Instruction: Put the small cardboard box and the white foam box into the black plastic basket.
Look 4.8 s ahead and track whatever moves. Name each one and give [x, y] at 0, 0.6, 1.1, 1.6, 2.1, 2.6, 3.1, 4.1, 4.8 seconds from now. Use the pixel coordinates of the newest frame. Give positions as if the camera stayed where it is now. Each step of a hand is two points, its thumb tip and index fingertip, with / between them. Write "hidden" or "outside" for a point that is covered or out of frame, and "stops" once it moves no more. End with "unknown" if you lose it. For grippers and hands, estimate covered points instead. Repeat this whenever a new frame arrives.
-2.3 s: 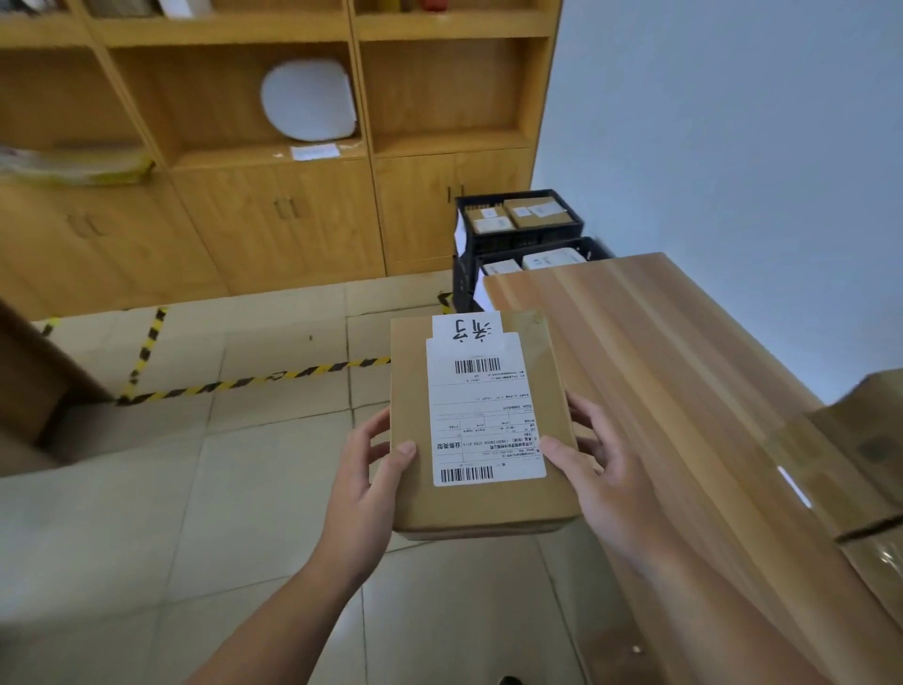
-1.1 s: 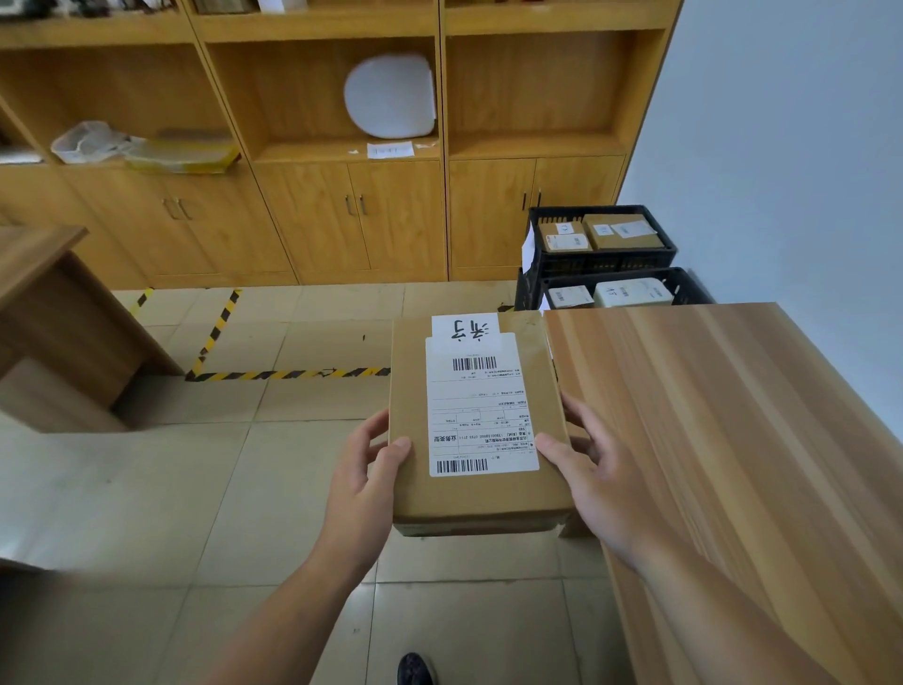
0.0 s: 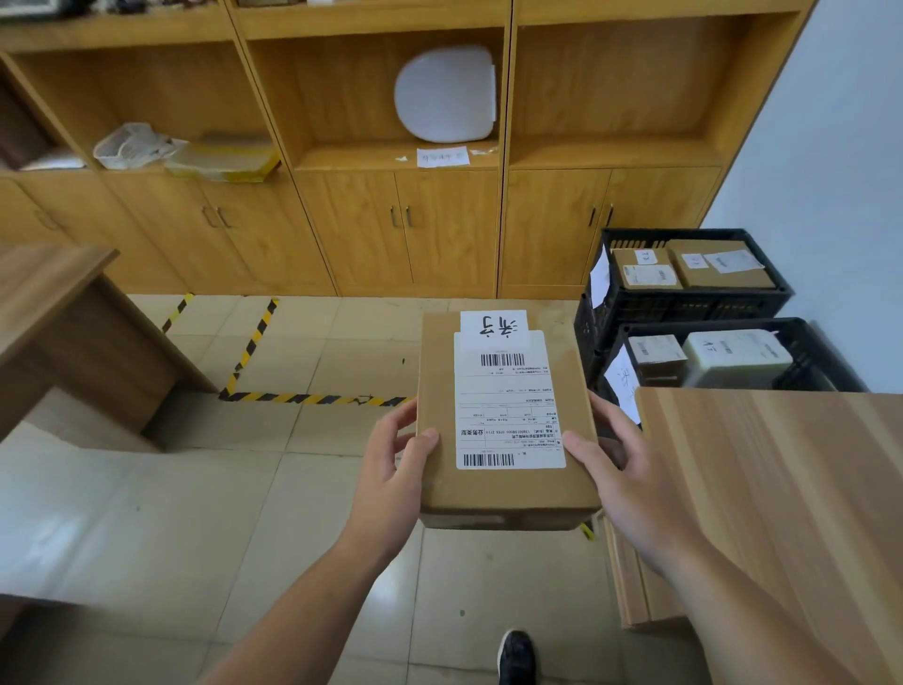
flat cardboard box with shipping label: [505, 415] [526, 297] [498, 216] [497, 180] [580, 159] [690, 157] [780, 174] [816, 298] [779, 360]
left hand: [431, 422]/[427, 394] [461, 306]/[457, 288] [449, 223]/[447, 211] [453, 188]/[457, 177] [542, 155]/[541, 154] [655, 151]/[657, 152] [735, 184]/[746, 178] [767, 305]/[792, 302] [730, 366]/[760, 359]
right hand: [569, 427]/[578, 385] [574, 306]/[580, 274] [537, 221]/[544, 206] [528, 183]/[538, 176] [608, 174]/[619, 160] [716, 184]/[739, 178] [790, 213]/[827, 215] [796, 341]/[841, 362] [762, 392]/[796, 416]

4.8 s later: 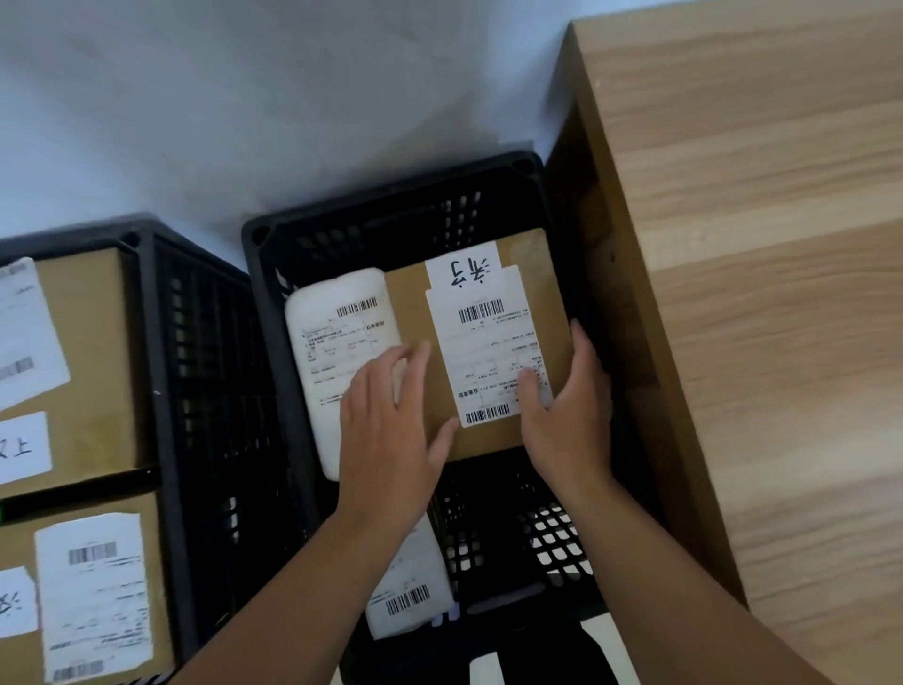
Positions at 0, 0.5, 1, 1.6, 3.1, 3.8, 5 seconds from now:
left hand: [459, 423]/[427, 355] [458, 440]/[447, 373] [459, 433]/[455, 394] [432, 457]/[432, 420] unknown
right hand: [525, 368]/[579, 318] [483, 380]/[547, 333] [472, 425]/[497, 374] [474, 418]/[482, 374] unknown

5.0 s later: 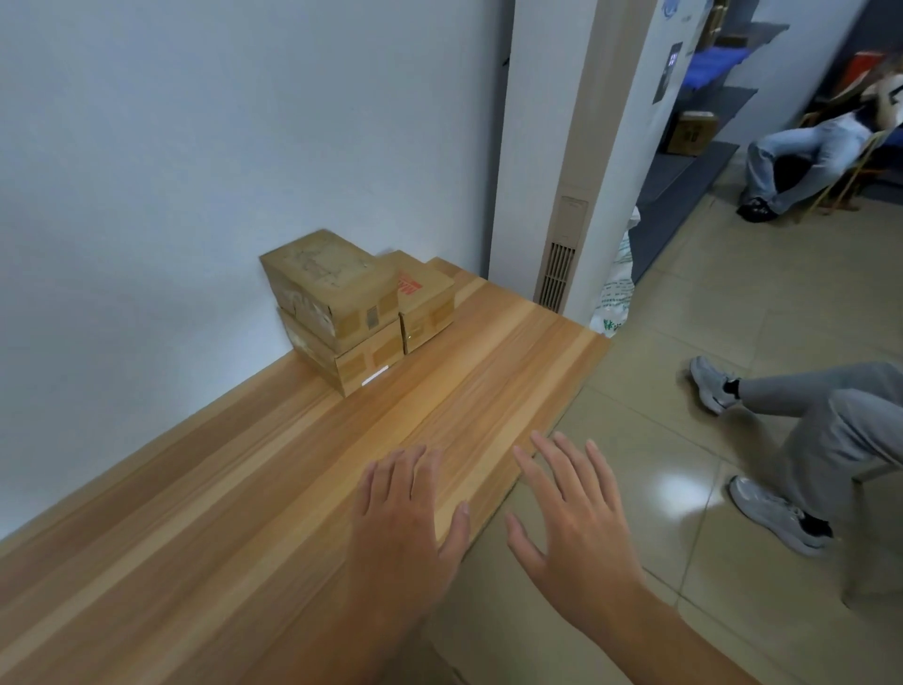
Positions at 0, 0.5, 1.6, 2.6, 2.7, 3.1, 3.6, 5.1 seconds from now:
cardboard box with red MAKEUP print: [420, 297] [420, 297] [420, 297] [412, 275] [421, 269] [453, 238] [455, 212] [540, 286]
left hand: [460, 502]/[434, 454] [497, 377]/[471, 351] [454, 309]/[422, 307] [436, 320]/[412, 314] [442, 314]/[421, 300] [490, 272]/[431, 255] [465, 240]/[421, 221] [591, 301]/[538, 321]
right hand: [514, 508]/[525, 450] [538, 376]/[540, 341] [500, 293]/[486, 267] [449, 287]/[442, 275] [454, 279]/[447, 266] [466, 224]/[460, 215] [494, 191]/[478, 194] [542, 261]/[507, 250]

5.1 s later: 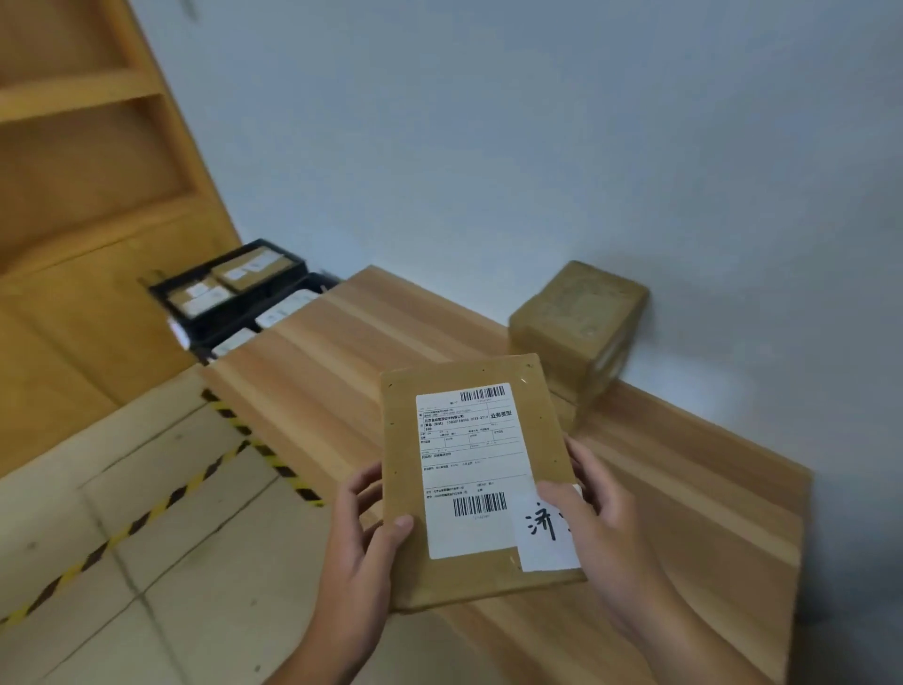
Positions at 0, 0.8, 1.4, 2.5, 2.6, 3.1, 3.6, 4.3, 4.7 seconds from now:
cardboard box with red MAKEUP print: [480, 480] [21, 505] outside outside outside outside outside [41, 205] [104, 204]
left hand: [402, 529]/[390, 461] outside outside outside outside outside outside [23, 224]/[31, 216] [99, 220]/[105, 212]
right hand: [541, 485]/[543, 425] [159, 476]/[142, 430] [52, 421]/[30, 391] outside outside outside outside [89, 226]/[104, 213] [136, 225]/[156, 217]

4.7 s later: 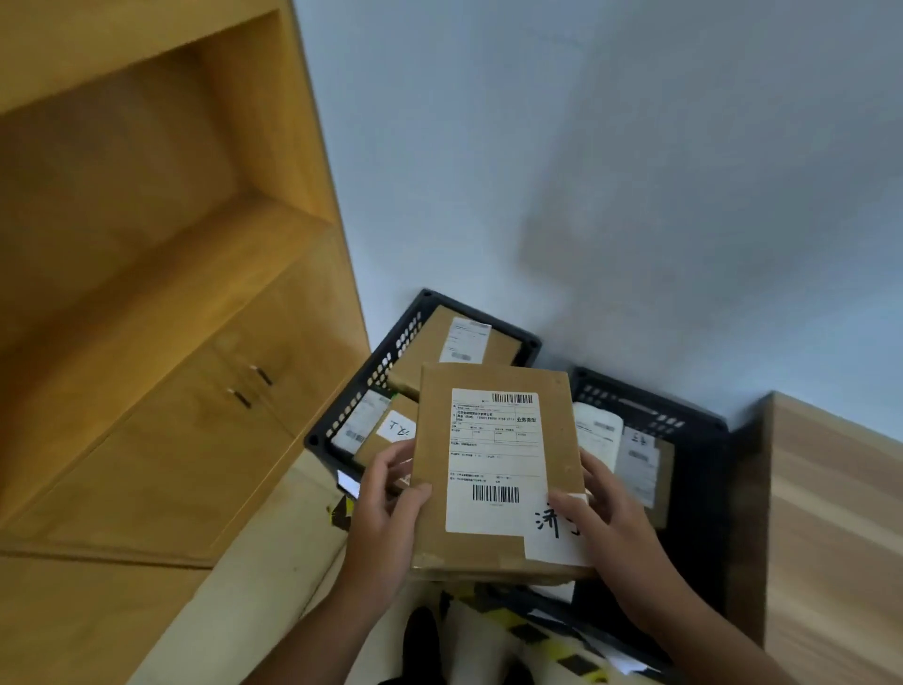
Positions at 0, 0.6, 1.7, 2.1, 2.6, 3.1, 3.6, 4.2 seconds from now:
cardboard box with red MAKEUP print: [498, 470] [643, 451] [687, 452] [693, 461] [684, 449] [661, 448] [662, 449] [672, 458]
left hand: [428, 478]/[424, 444] [581, 444]/[583, 409] [661, 462]/[647, 423] [667, 474]/[650, 432] [660, 467]/[642, 427] [639, 471]/[628, 434] [640, 471]/[635, 443] [796, 502]/[789, 447]
right hand: [556, 491]/[566, 442] [695, 486]/[708, 447] [711, 476]/[752, 468] [718, 481]/[759, 480] [695, 469]/[745, 463] [677, 470]/[717, 464] [671, 468]/[692, 455] [813, 523]/[860, 499]

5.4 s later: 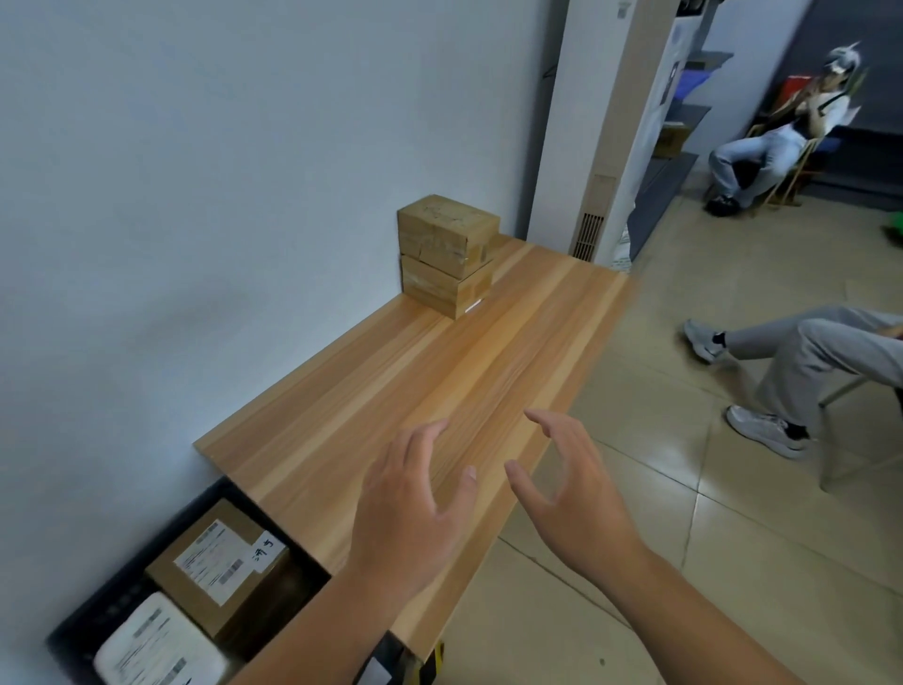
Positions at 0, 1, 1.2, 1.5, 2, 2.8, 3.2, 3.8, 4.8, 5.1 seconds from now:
cardboard box with torn label residue: [449, 233] [449, 233] [449, 233] [449, 233] [449, 233] [449, 233] [457, 227] [487, 213] [535, 284] [567, 346]
left hand: [479, 463]/[457, 411] [584, 310]/[558, 286] [576, 284]/[552, 265] [572, 256]/[551, 238] [557, 225]/[533, 214] [488, 232]/[452, 228] [496, 224]/[459, 213] [520, 182]/[493, 183] [598, 250]/[564, 254] [639, 317]/[616, 333]
right hand: [512, 461]/[526, 408] [608, 314]/[608, 283] [601, 288]/[598, 261] [595, 259]/[591, 236] [575, 227]/[564, 207] [503, 236]/[497, 212] [494, 219]/[486, 208] [537, 204]/[516, 170] [551, 242]/[531, 225] [581, 294]/[556, 282]

